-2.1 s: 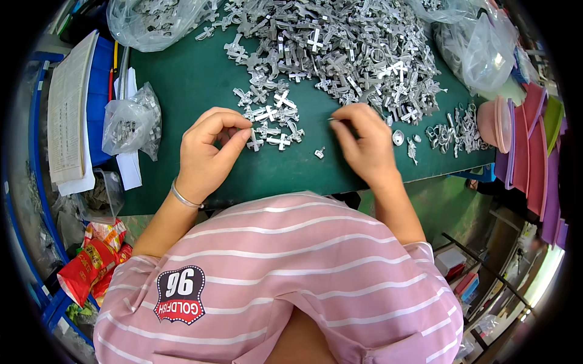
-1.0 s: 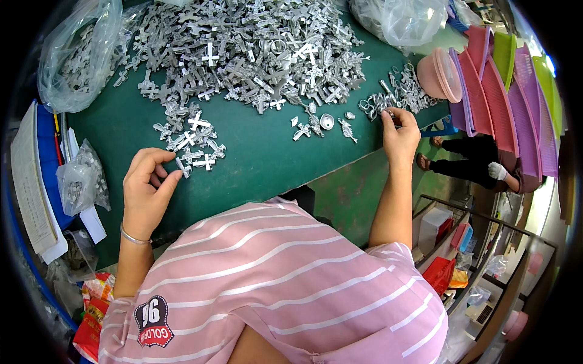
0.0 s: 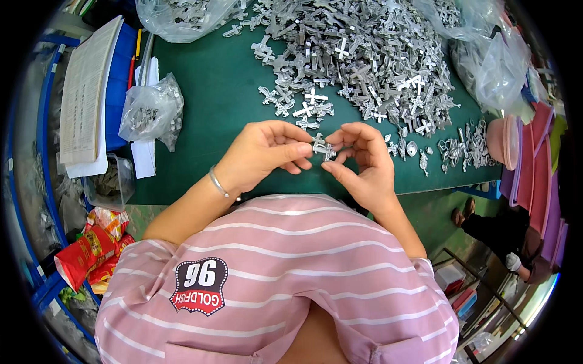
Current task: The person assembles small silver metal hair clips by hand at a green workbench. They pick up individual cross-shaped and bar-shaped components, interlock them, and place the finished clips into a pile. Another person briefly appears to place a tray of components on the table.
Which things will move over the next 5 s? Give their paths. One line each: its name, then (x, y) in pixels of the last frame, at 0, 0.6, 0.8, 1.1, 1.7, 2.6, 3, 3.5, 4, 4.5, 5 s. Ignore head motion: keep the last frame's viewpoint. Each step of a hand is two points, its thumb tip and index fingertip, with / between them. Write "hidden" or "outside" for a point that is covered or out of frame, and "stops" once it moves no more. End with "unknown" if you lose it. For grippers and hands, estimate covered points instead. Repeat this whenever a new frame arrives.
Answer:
silver metal cross: (322, 147) (315, 145) (316, 144) (316, 143) (268, 143) hidden hidden hidden hidden hidden hidden
silver metal cross: hidden hidden hidden hidden (315, 141) (314, 152) (314, 153) (300, 139) (256, 140) (263, 139) hidden
silver metal cross: hidden hidden hidden hidden (307, 124) (307, 124) (307, 124) (320, 139) (323, 137) (309, 139) (253, 153)
left hand: (303, 146)/(307, 141) (299, 150)/(302, 144) (299, 149)/(303, 144) (299, 151)/(304, 144) (266, 125)/(283, 126) (296, 141)/(299, 144) (301, 159)/(302, 157) (291, 152)/(294, 133) (272, 135)/(275, 130) (291, 137)/(293, 138) (260, 123)/(270, 129)
right hand: (327, 163)/(342, 125) (325, 160)/(341, 123) (327, 158)/(342, 121) (328, 157)/(345, 121) (324, 152)/(327, 136) (328, 140)/(315, 145) (324, 135)/(314, 136) (335, 142)/(323, 128) (332, 145)/(332, 128) (319, 150)/(322, 123) (305, 143)/(301, 133)

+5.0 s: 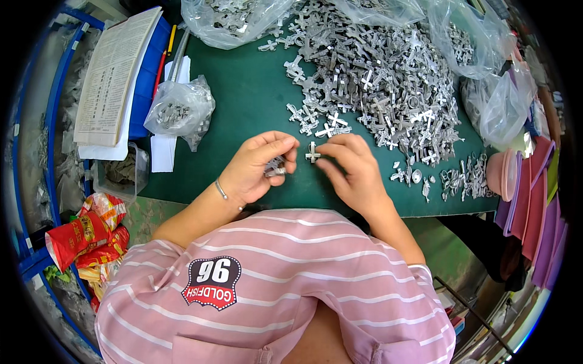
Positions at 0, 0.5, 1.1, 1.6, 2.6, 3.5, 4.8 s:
silver metal cross: (312, 153) (322, 159) (298, 176) hidden hidden hidden hidden
silver metal cross: hidden hidden hidden (326, 158) (293, 174) hidden hidden
silver metal cross: hidden hidden hidden (338, 127) (337, 139) (328, 156) (302, 170)
handful of silver crosses: (275, 167) (287, 171) (292, 180) (294, 174) stops
left hand: (286, 138)/(294, 145) (308, 164)/(310, 160) (303, 156)/(311, 162) (312, 160)/(314, 159) (307, 153)/(307, 155) (312, 152)/(314, 158) (304, 151)/(315, 154)
right hand: (323, 161)/(322, 152) (334, 149)/(326, 146) (345, 144)/(341, 132) (339, 164)/(343, 158) (349, 134)/(349, 130) (343, 150)/(342, 147) (320, 182)/(319, 174)

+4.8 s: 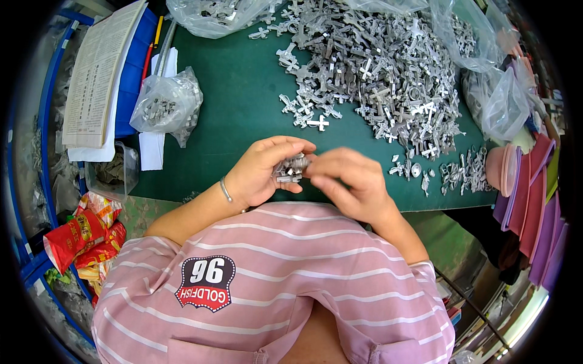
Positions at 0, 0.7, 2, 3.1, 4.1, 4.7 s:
silver metal cross: (319, 123) (320, 154) (323, 152) (322, 154) (301, 157) hidden
silver metal cross: hidden (332, 109) (332, 109) (332, 109) (325, 125) (296, 152)
handful of silver crosses: (290, 169) (288, 168) (288, 174) hidden (274, 150) (285, 157)
left hand: (299, 144)/(311, 147) (304, 146)/(305, 149) (306, 155)/(306, 158) unknown
right hand: (317, 178)/(315, 170) (328, 142)/(318, 142) (334, 143)/(329, 137) (333, 144)/(328, 138) (331, 138)/(336, 129) (315, 157)/(315, 147)

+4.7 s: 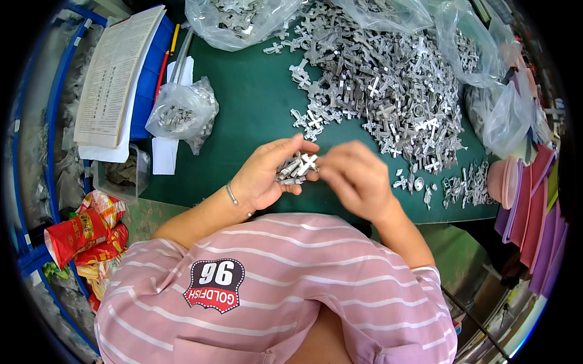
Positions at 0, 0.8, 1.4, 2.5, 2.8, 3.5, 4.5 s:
silver metal cross: hidden (319, 135) (320, 154) (319, 152) (300, 165) hidden hidden
silver metal cross: hidden hidden (308, 136) (308, 136) (308, 136) (306, 149) (284, 171)
handful of silver crosses: (295, 168) (288, 166) (293, 170) (295, 170) (292, 170) (282, 173) (278, 173)
left hand: (301, 143)/(310, 150) (302, 150)/(305, 149) (304, 150)/(308, 152) (305, 149)/(308, 153) (302, 144)/(310, 151) (289, 148)/(293, 150) (277, 148)/(290, 151)
right hand: (324, 170)/(324, 160) (331, 150)/(336, 144) (325, 169)/(330, 160) (334, 141)/(323, 145) (317, 166)/(311, 162) (323, 152)/(324, 147) (308, 128)/(308, 117)

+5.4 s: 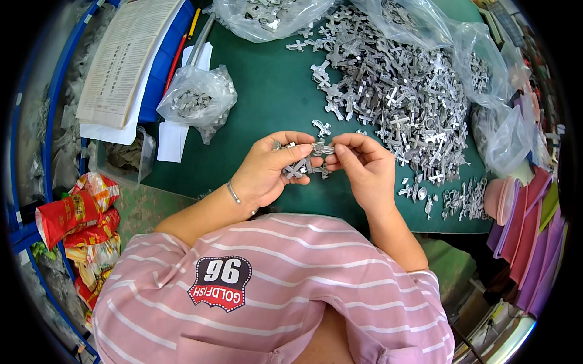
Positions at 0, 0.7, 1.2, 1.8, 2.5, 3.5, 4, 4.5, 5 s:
silver metal cross: (322, 148) (325, 152) (295, 174) hidden hidden hidden hidden hidden hidden
silver metal cross: (322, 128) (322, 128) (322, 128) (315, 151) hidden hidden hidden hidden hidden
silver metal cross: hidden (359, 135) (359, 135) (359, 135) (359, 135) (330, 158) (325, 160) hidden hidden
handful of silver crosses: (293, 166) (296, 171) (294, 174) (296, 172) (262, 183) (299, 178) (297, 178) (324, 147) (453, 119)
left hand: (307, 143)/(310, 142) (307, 144)/(313, 147) (300, 146)/(307, 152) (303, 142)/(309, 154) (263, 152)/(278, 154) (311, 154)/(315, 158) (305, 149)/(313, 155) (346, 140)/(350, 131) (328, 137)/(335, 130)
right hand: (338, 147)/(333, 141) (342, 152)/(336, 147) (329, 138)/(333, 121) (328, 157)/(327, 146) (222, 115)/(208, 104) (336, 169)/(333, 146) (332, 170)/(332, 148) (351, 117)/(327, 102) (468, 112)/(462, 100)

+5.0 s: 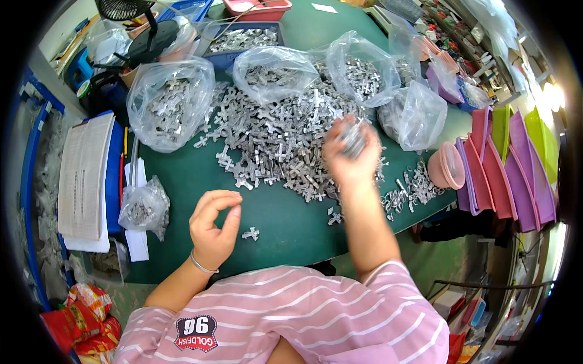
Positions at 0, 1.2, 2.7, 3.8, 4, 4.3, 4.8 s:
silver wing-shaped piece: hidden hidden hidden (242, 211) (240, 211) (248, 216) (249, 230)
silver wing-shaped piece: hidden hidden hidden hidden (274, 174) (269, 205) (258, 233)
left hand: (238, 208)/(239, 202) (266, 209)/(259, 191) (223, 220)/(223, 208) (232, 213)/(242, 204) (232, 213)/(239, 203) (239, 218)/(246, 207) (242, 234)/(247, 223)
right hand: (362, 124)/(351, 118) (266, 224)/(261, 206) (304, 142)/(306, 137) (266, 152)/(269, 140) (269, 176)/(273, 168) (279, 202)/(277, 194) (270, 240)/(268, 236)

